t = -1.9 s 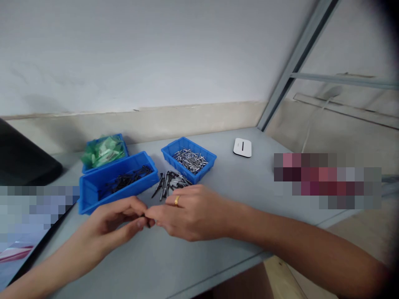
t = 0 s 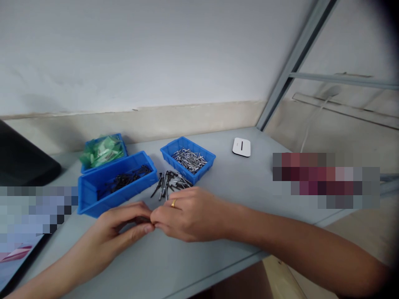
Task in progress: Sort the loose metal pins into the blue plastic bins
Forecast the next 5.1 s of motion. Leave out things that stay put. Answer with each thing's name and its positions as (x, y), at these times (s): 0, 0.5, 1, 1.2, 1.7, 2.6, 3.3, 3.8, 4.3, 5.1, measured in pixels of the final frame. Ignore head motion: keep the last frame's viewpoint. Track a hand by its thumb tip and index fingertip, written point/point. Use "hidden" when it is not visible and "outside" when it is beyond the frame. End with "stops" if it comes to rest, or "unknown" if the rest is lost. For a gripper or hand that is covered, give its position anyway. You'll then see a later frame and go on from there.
black metal pin: hidden hidden hidden (152, 227) (153, 223) (150, 216) hidden hidden hidden (152, 219)
left hand: (153, 222)/(156, 230) (154, 227)/(155, 236) (151, 229)/(152, 241) (149, 227)/(150, 240) (150, 224)/(152, 233) (145, 217)/(148, 221) (152, 228)/(151, 238) (154, 231)/(151, 240) (156, 240)/(151, 248) (150, 222)/(154, 228)
right hand: (156, 221)/(162, 222) (160, 222)/(150, 222) (156, 226)/(163, 228) (157, 224)/(165, 225) (158, 220)/(167, 220) (157, 217)/(166, 215) (159, 226)/(151, 228) (157, 230)/(154, 229) (155, 238)/(157, 235) (155, 217)/(152, 213)

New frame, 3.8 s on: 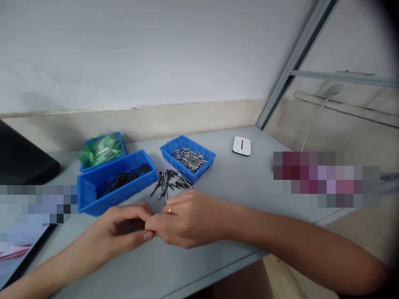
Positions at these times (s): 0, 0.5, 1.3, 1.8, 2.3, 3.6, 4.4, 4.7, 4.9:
black metal pin: hidden hidden (151, 217) (152, 213) (153, 212) (153, 204) hidden hidden hidden
left hand: (154, 229)/(150, 239) (156, 239)/(150, 247) (150, 220)/(154, 227) (145, 215)/(148, 219) (146, 215)/(149, 220) (147, 212)/(154, 208) unknown
right hand: (157, 228)/(154, 228) (155, 236)/(156, 234) (155, 216)/(151, 212) (157, 211)/(166, 213) (158, 211)/(167, 210) (161, 204)/(170, 205) (167, 213)/(171, 214) (174, 207)/(170, 212) (173, 206)/(170, 210)

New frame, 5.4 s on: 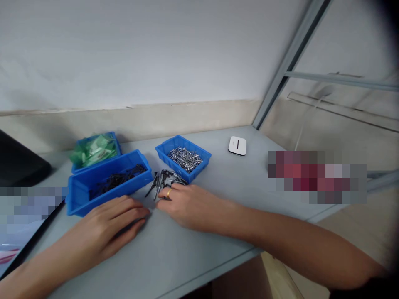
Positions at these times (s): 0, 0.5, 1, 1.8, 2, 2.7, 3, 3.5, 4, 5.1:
silver metal pin: hidden hidden (163, 206) (153, 214) (147, 218) (143, 212) (138, 212) (141, 214) (153, 231) (140, 219)
left hand: (143, 224)/(150, 219) (145, 222)/(151, 220) (146, 223)/(151, 221) (146, 224)/(149, 220) (147, 224)/(149, 225) (144, 215)/(151, 212) (141, 214)/(147, 215) (142, 218)/(147, 222) unknown
right hand: (168, 205)/(164, 209) (171, 202)/(167, 207) (169, 200)/(166, 205) (160, 209)/(161, 213) (153, 215)/(160, 217) (149, 213)/(162, 210) (147, 217)/(161, 213) (148, 212)/(148, 207) (151, 220)/(146, 224) (151, 219)/(162, 218)

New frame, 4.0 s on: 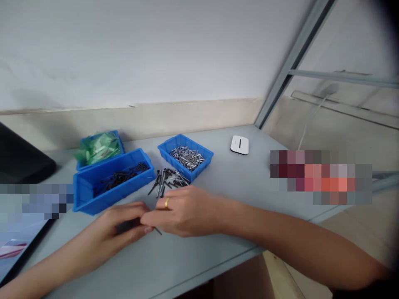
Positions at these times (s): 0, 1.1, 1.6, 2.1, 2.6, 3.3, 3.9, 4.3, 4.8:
silver metal pin: (156, 228) (144, 217) (149, 215) (136, 212) (149, 216) (128, 210) (148, 212) (142, 213) (152, 204)
right hand: (155, 218)/(150, 222) (154, 216)/(165, 216) (150, 222)/(164, 218) (147, 226)/(157, 216) (157, 210)/(163, 213) (149, 216)/(155, 208) (151, 213)/(159, 210) (153, 210)/(165, 209) (159, 201)/(167, 202)

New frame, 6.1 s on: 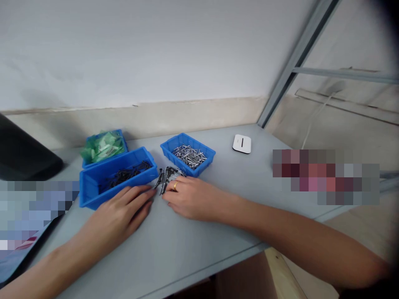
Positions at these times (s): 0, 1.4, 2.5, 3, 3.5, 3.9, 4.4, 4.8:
black metal pin: (156, 184) (155, 205) hidden hidden (155, 222) (156, 211) stops
left hand: (150, 205)/(156, 194) (149, 209)/(156, 207) (153, 220)/(151, 229) (146, 240)/(158, 238) (151, 222)/(149, 232) (150, 215)/(148, 223) (151, 209)/(149, 217) (151, 210)/(150, 217)
right hand: (169, 201)/(171, 202) (160, 208)/(167, 205) (152, 224)/(150, 215) (163, 233)/(141, 237) (159, 219)/(162, 220) (160, 210)/(168, 211) (160, 208)/(169, 208) (160, 208)/(170, 208)

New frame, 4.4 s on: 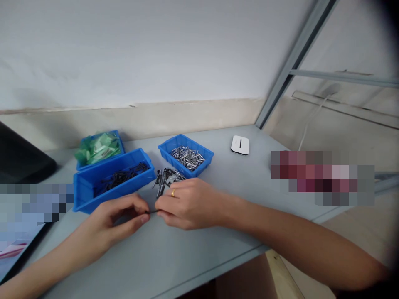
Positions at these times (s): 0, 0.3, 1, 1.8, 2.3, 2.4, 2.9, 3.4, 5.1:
black metal pin: (153, 213) (153, 212) (144, 209) (147, 212) (148, 213) (149, 213) (151, 212) (151, 205) hidden
left hand: (148, 212)/(146, 220) (148, 213)/(147, 220) (143, 209)/(145, 213) (149, 223)/(148, 231) (148, 215)/(147, 222) (148, 212)/(149, 217) (148, 215)/(146, 226) (144, 213)/(147, 214) (134, 216)/(145, 208)
right hand: (157, 211)/(166, 211) (157, 211)/(168, 211) (155, 215)/(164, 213) (158, 216)/(149, 217) (154, 215)/(158, 215) (153, 215)/(158, 214) (155, 211)/(162, 209) (156, 208)/(165, 206) (169, 201)/(162, 204)

